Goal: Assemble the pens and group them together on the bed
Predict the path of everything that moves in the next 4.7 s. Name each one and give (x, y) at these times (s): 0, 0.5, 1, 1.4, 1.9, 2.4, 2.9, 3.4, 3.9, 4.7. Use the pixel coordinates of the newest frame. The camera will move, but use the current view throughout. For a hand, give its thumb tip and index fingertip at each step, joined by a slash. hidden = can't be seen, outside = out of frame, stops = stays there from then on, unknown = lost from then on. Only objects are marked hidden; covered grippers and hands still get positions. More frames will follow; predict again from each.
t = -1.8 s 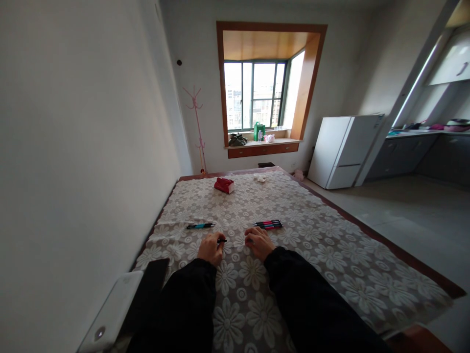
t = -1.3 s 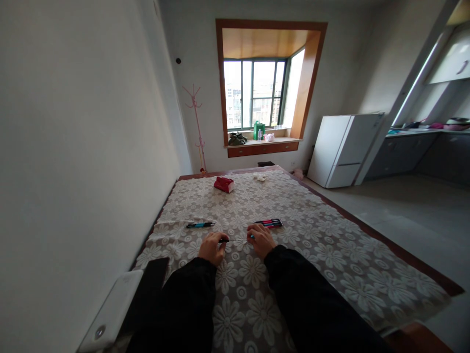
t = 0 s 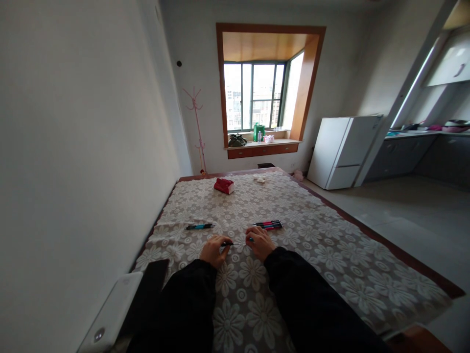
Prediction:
blue and black pen: (251, 240) (255, 238) (259, 236) (262, 234) (257, 236) (252, 239) (254, 238) (256, 236) stops
left hand: (228, 247)/(233, 244) (228, 247)/(232, 242) (229, 248)/(233, 243) (232, 251)/(235, 245) (227, 244)/(233, 235) (226, 247)/(232, 244) (226, 249)/(233, 245) (228, 249)/(235, 246) (228, 250)/(237, 245) (231, 254)/(239, 251)

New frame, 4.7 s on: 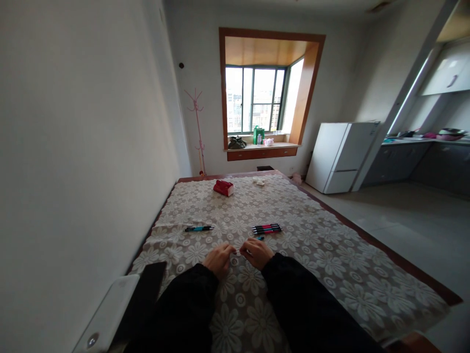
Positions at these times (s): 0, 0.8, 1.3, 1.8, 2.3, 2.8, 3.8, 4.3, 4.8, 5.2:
blue and black pen: (261, 238) (261, 238) (261, 238) (252, 242) (244, 246) (245, 250) (243, 250) stops
left hand: (230, 257)/(238, 254) (235, 255)/(241, 250) (239, 256)/(238, 257) (234, 251)/(234, 253) (235, 252)/(235, 253) (236, 253)/(236, 254) (223, 254)/(232, 244) (231, 248)/(229, 247) (231, 253)/(234, 248) (233, 254)/(235, 250)
right hand: (243, 252)/(242, 254) (242, 252)/(242, 250) (242, 255)/(239, 254) (252, 247)/(248, 244) (244, 249)/(241, 248) (243, 255)/(239, 250) stops

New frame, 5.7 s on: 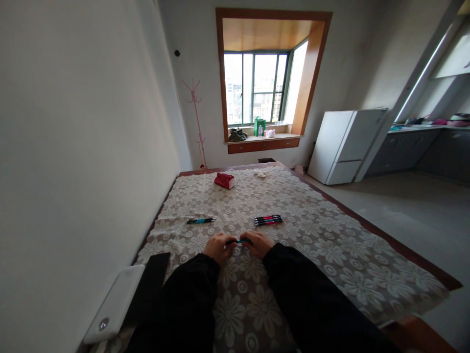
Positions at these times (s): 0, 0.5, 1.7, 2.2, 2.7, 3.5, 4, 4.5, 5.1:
blue and black pen: (240, 241) (240, 240) (239, 239) (238, 237) (238, 237) (235, 233) (233, 233) (229, 234) (237, 234)
black pen grip section: (231, 242) (232, 241) (229, 240) (231, 236) (232, 237) (225, 234) (224, 234) (219, 232) (227, 235)
left hand: (235, 244)/(238, 241) (236, 244)/(238, 241) (234, 241)/(236, 240) (227, 232)/(227, 243) (229, 234)/(228, 242) (220, 228)/(219, 242) (217, 227)/(217, 241) (215, 225)/(212, 240) (225, 230)/(222, 245)
right hand: (244, 243)/(240, 241) (243, 242)/(241, 241) (243, 242)/(243, 240) (244, 237)/(244, 238) (244, 237)/(244, 238) (247, 233)/(245, 232) (246, 234)/(245, 232) (248, 237)/(240, 234) (254, 228)/(249, 229)

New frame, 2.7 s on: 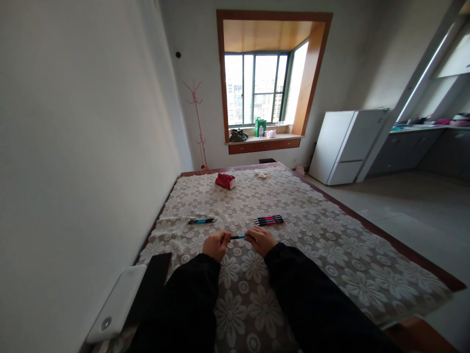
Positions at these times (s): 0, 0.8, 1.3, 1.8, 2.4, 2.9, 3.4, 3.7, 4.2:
blue and black pen: (239, 237) (236, 233) (234, 233) (231, 234) (238, 234) (243, 238) (269, 227) stops
black pen grip section: (233, 237) (226, 234) (225, 234) (220, 233) (228, 236) (232, 239) (262, 227) stops
left hand: (230, 234)/(229, 243) (221, 229)/(220, 243) (218, 228)/(218, 241) (216, 226)/(213, 240) (226, 230)/(223, 246) (233, 240)/(231, 239) (223, 234)/(222, 229) (214, 232)/(209, 219) (206, 231)/(203, 218)
right hand: (245, 238)/(245, 239) (248, 233)/(246, 232) (247, 234)/(246, 233) (249, 237)/(241, 234) (255, 229)/(250, 230) (249, 239)/(247, 236) (275, 227)/(273, 226) stops

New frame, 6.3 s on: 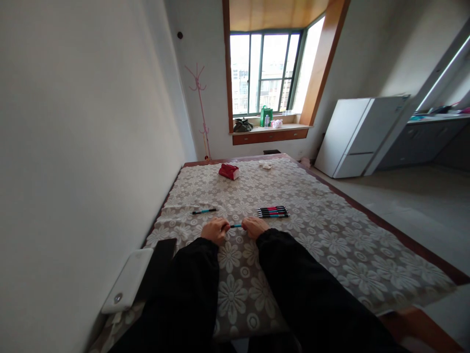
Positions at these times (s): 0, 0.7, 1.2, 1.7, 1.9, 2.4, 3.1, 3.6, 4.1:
blue and black pen: (236, 226) (237, 224) (237, 225) (238, 223) (238, 224) (243, 223) (257, 223) (267, 222) (267, 222)

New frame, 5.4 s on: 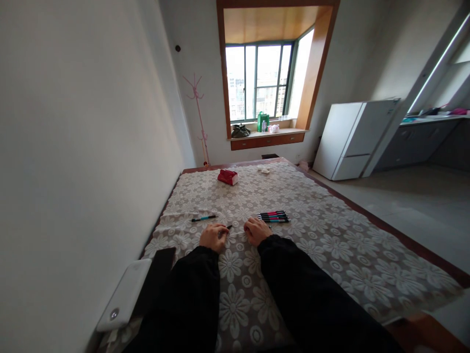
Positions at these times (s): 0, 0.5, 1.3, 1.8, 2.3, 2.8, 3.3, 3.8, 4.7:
blue and black pen: (267, 228) (267, 228) (267, 228) (253, 231) (244, 233) (237, 233) (238, 234) stops
left hand: (226, 234)/(230, 233) (219, 233)/(225, 230) (219, 234)/(225, 230) (216, 237)/(225, 231) (215, 238)/(223, 228) (219, 238)/(226, 228) (232, 240)/(232, 228) stops
right hand: (247, 231)/(245, 231) (245, 231)/(243, 232) (242, 232)/(241, 234) (256, 234)/(250, 230) (247, 235)/(240, 232) (241, 236)/(240, 235) (241, 234)/(239, 233) (244, 241)/(241, 240) (241, 239)/(239, 237)

